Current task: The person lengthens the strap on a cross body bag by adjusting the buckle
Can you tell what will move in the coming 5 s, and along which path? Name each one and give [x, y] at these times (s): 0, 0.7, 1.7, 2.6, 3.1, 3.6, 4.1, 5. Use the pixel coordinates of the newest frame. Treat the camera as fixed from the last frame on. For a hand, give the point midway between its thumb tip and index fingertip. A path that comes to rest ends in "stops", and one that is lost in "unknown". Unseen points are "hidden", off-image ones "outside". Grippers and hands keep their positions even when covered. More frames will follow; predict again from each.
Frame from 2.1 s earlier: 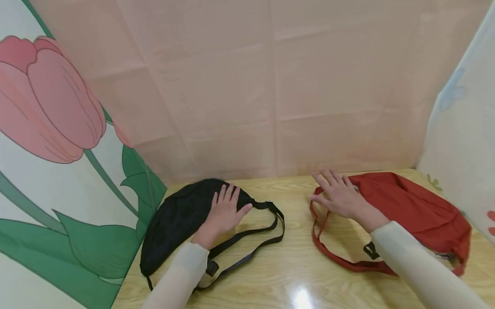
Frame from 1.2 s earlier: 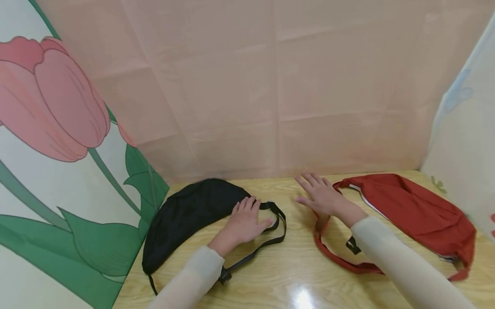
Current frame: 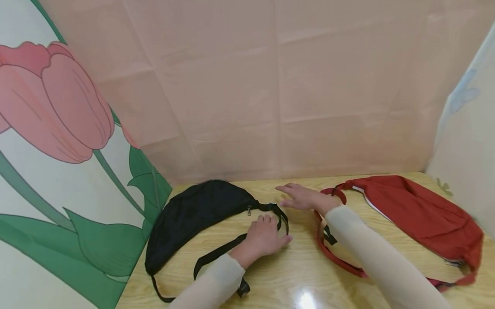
black crossbody bag: [194, 214] [194, 213] [198, 211] [202, 213] [218, 212] [219, 213] [216, 217] [216, 219]
left hand: [292, 227] [289, 232] [266, 230] [245, 223] [246, 228] [254, 229] [266, 231] [270, 228]
right hand: [287, 195] [277, 205] [274, 206] [270, 215] [277, 220] [277, 217] [275, 225] [280, 222]

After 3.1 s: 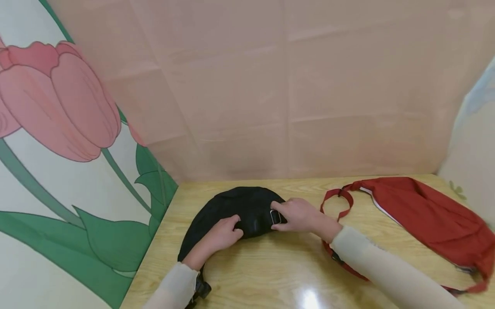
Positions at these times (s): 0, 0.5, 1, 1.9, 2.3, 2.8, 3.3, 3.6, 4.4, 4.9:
left hand: [250, 228] [258, 229] [271, 232] [275, 229] [277, 227] [280, 226] [283, 225] [281, 229] [281, 228] [285, 225]

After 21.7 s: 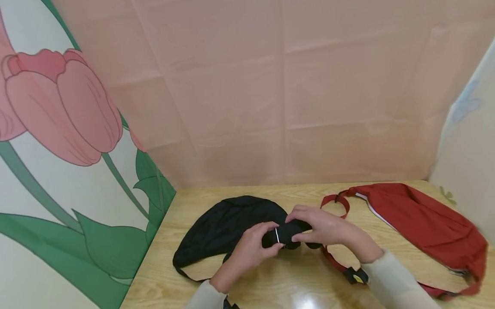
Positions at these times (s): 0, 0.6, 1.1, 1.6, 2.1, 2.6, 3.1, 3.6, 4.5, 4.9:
left hand: [290, 235] [291, 236] [291, 237] [291, 237] [288, 237] [288, 237] [287, 237] [288, 238] [280, 249] [274, 251]
right hand: [297, 233] [296, 234] [296, 235] [296, 236] [294, 235] [297, 233] [297, 234] [295, 235] [280, 214] [275, 225]

